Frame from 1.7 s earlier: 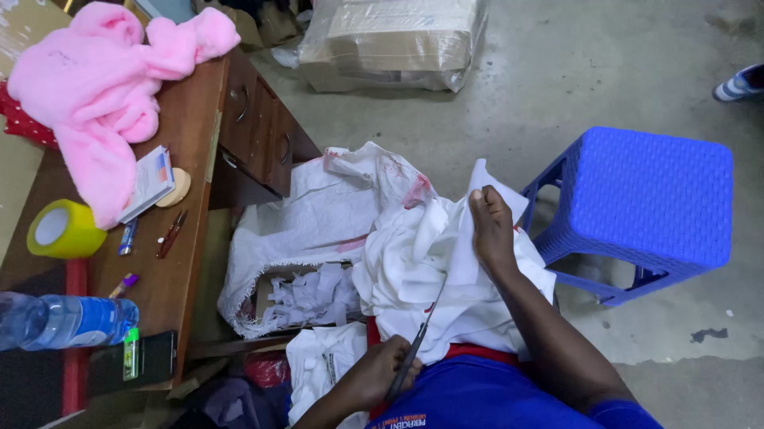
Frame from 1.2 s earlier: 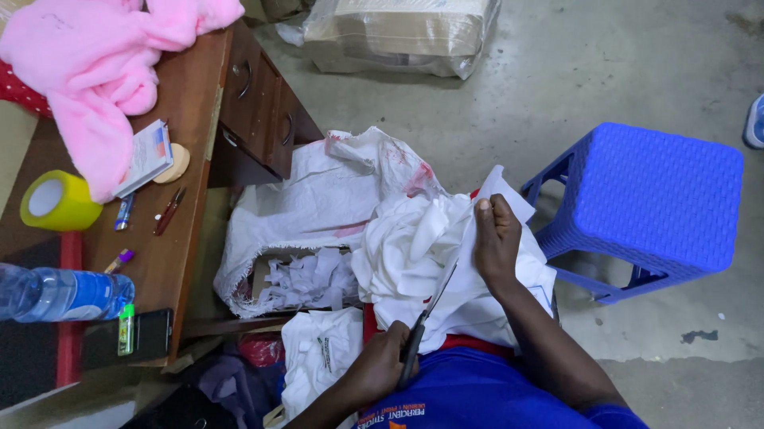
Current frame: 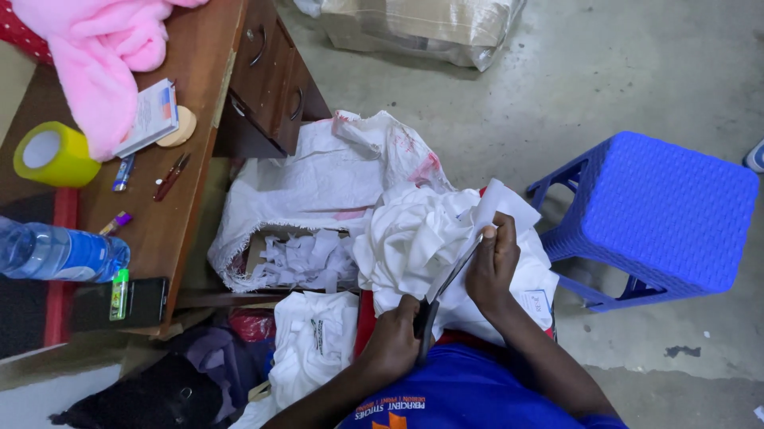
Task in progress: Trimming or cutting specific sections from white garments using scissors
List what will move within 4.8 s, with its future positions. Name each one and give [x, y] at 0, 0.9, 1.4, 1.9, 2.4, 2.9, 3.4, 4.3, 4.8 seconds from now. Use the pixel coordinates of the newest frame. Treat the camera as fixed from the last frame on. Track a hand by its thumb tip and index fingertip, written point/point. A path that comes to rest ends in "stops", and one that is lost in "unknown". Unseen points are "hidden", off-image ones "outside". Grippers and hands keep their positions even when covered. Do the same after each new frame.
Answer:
black-handled scissors: [432, 300] [441, 277] [418, 291] [423, 299] [414, 303] [413, 305] [419, 309] [411, 314] [418, 304]
white embroidery backing piece: [499, 214] [498, 231] [488, 241] [501, 223] [485, 234] [488, 238] [490, 242] [472, 230] [469, 237]
left hand: [429, 335]/[419, 315] [438, 324]/[426, 300] [372, 298]/[382, 277] [400, 350]/[399, 320] [393, 357]/[391, 336] [402, 354]/[396, 334] [407, 352]/[397, 334] [409, 365]/[405, 342] [413, 352]/[407, 330]
right hand: [491, 228]/[479, 222] [471, 253]/[472, 233] [476, 246]/[463, 249] [492, 250]/[483, 242] [470, 267]/[463, 262] [470, 270]/[471, 282] [472, 277]/[480, 294] [446, 267]/[461, 288] [446, 281]/[457, 300]

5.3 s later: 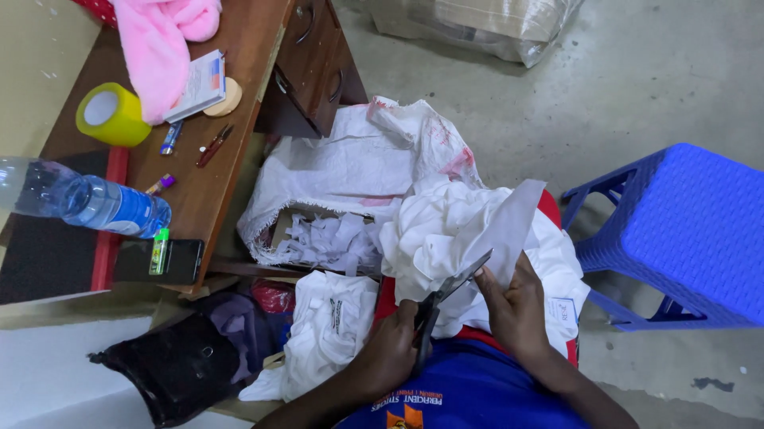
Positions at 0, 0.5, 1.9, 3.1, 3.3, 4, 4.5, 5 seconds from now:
black-handled scissors: [439, 294] [444, 295] [432, 293] [452, 297] [456, 300] [460, 298] [466, 284] [437, 293]
white garment with embroidered logo: [442, 241] [441, 241] [473, 243] [451, 246] [452, 244] [451, 246] [458, 243] [473, 242]
white embroidery backing piece: [507, 230] [503, 234] [508, 333] [537, 228] [534, 230] [538, 237] [520, 265] [514, 295]
left hand: [429, 344]/[423, 321] [428, 345]/[426, 327] [382, 316]/[390, 303] [432, 338]/[431, 322] [438, 346]/[436, 323] [445, 344]/[441, 315] [459, 329]/[445, 305] [393, 307]/[397, 296]
right hand: [479, 266]/[476, 266] [475, 270]/[480, 249] [555, 235]/[505, 246] [517, 258]/[508, 249] [521, 259]/[509, 257] [516, 272]/[508, 284] [499, 284]/[507, 306] [564, 239]/[506, 261]

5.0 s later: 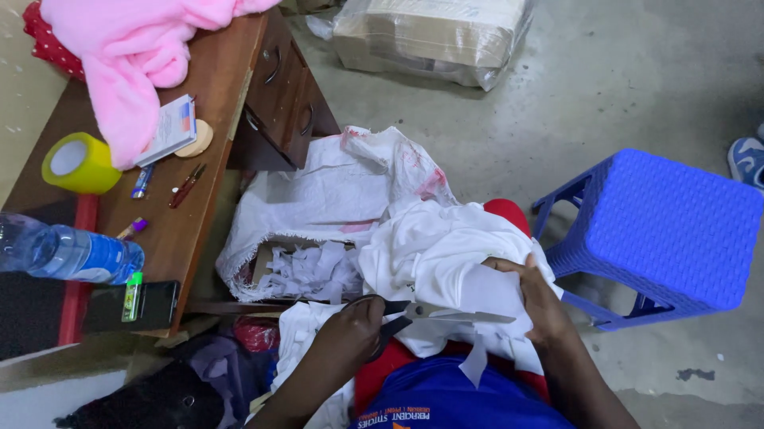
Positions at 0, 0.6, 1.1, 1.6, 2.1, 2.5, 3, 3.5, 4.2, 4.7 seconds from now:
black-handled scissors: [417, 310] [417, 324] [417, 326] [410, 285] [419, 233] [416, 246] [411, 264] [468, 260] [475, 269] [448, 270]
white garment with embroidered logo: [444, 256] [440, 257] [437, 256] [448, 259] [472, 258] [269, 348] [335, 347] stops
white garment with embroidered logo: hidden hidden hidden hidden hidden [460, 255] [462, 263] [477, 270] [477, 264] [487, 259]
white embroidery backing piece: [489, 304] [476, 315] [465, 330] [469, 349] [557, 305] hidden hidden hidden hidden hidden
left hand: [375, 329]/[378, 317] [391, 366]/[390, 348] [392, 367]/[390, 357] [409, 333]/[398, 314] [438, 244]/[425, 222] [245, 359]/[236, 327] [437, 308]/[429, 287] [468, 290]/[451, 274] [483, 318]/[483, 304] [464, 324]/[474, 297]
right hand: [528, 245]/[478, 272] [477, 297]/[468, 289] [463, 311]/[467, 316] [455, 324]/[462, 337] [569, 288]/[561, 273] [455, 322]/[445, 283] [503, 237]/[492, 247] [480, 302]/[473, 279] [464, 289]/[462, 283] [458, 293]/[460, 279]

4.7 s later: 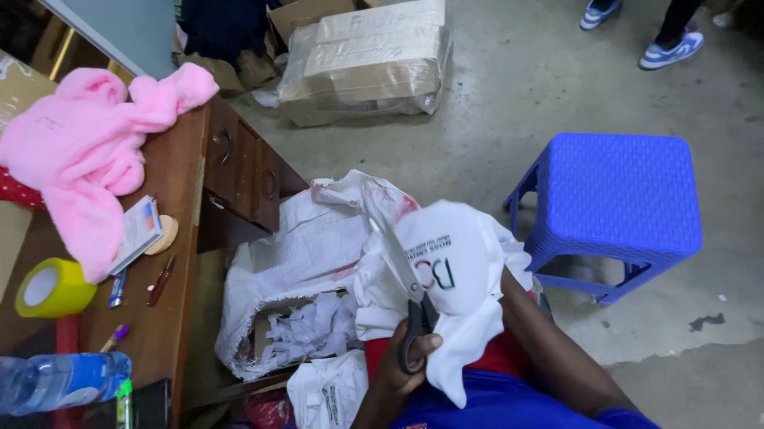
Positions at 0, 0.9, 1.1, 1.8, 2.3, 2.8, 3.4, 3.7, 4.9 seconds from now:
black-handled scissors: [415, 292] [356, 269] [354, 267] [386, 262] [422, 263] [421, 266] [407, 389] [390, 385] [413, 363]
white garment with embroidered logo: [451, 272] [444, 289] [448, 291] [450, 289] [460, 293] [433, 276] [423, 281] [416, 282] [413, 278]
white embroidery backing piece: hidden hidden hidden hidden hidden [487, 279] [466, 296] [466, 305] [461, 312]
left hand: [440, 340]/[447, 311] [385, 284]/[385, 284] [378, 281]/[361, 281] [425, 286]/[411, 279] [450, 292]/[435, 281] [443, 297]/[430, 281] [394, 426]/[389, 412] [379, 426]/[370, 414] [408, 409]/[395, 387]
right hand: [436, 311]/[436, 297] [464, 314]/[491, 319] [467, 274]/[477, 277] [464, 259]/[471, 261] [481, 289]/[482, 302] [482, 265]/[481, 281] [457, 273]/[470, 290] [460, 292]/[472, 299] [450, 314]/[452, 318]

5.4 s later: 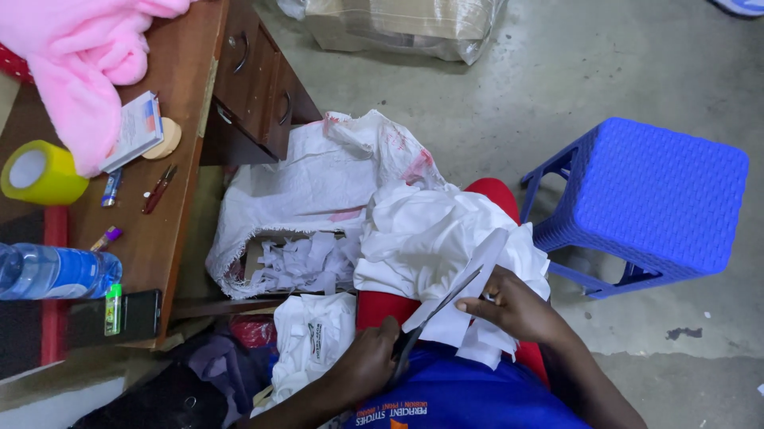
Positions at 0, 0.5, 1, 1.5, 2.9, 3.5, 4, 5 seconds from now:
black-handled scissors: [418, 330] [429, 308] [430, 300] [416, 309] [430, 314] [431, 306] [420, 305] [426, 313]
white embroidery backing piece: [468, 304] [468, 311] [482, 318] [512, 282] [490, 292] [474, 302] [499, 320] [498, 261]
left hand: [404, 357]/[398, 344] [419, 350]/[405, 318] [418, 347]/[409, 328] [374, 336]/[378, 320] [411, 359]/[405, 336] [419, 347]/[412, 328] [376, 333]/[385, 316] [400, 353]/[396, 343]
right hand: [459, 303]/[465, 306] [451, 313]/[450, 293] [473, 298]/[475, 288] [497, 274]/[488, 270] [476, 306]/[486, 318] [457, 315]/[478, 329] [516, 243]/[479, 259] [483, 288]/[487, 296]

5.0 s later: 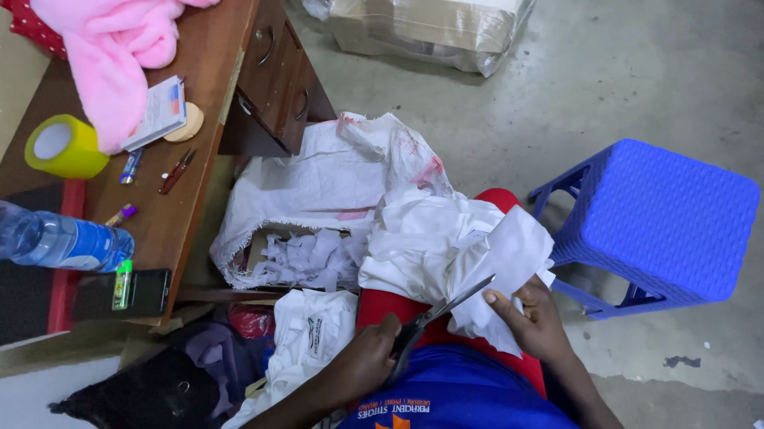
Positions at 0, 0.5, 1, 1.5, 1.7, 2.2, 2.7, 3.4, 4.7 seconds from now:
black-handled scissors: [430, 315] [433, 314] [427, 309] [418, 322] [416, 321] [416, 323] [429, 319] [424, 289] [283, 280]
white garment with embroidered logo: [434, 250] [442, 248] [446, 248] [458, 251] [452, 248] [450, 249] [453, 249] [461, 246] [311, 345]
white embroidery backing piece: [507, 268] [483, 300] [497, 329] [522, 323] [509, 320] [504, 325] [495, 334] [470, 344] [515, 293]
left hand: [402, 352]/[398, 342] [417, 365]/[409, 333] [388, 332]/[390, 318] [386, 351]/[389, 331] [393, 351]/[387, 334] [393, 352]/[387, 342] [391, 354]/[393, 338] [410, 319]/[403, 309] [301, 311]/[293, 289]
right hand: [490, 294]/[493, 302] [465, 319]/[466, 325] [490, 299]/[496, 277] [519, 293]/[544, 309] [502, 283]/[524, 293] [492, 292]/[494, 297] [474, 310]/[508, 320] [458, 330]/[487, 327] [520, 257]/[515, 257]

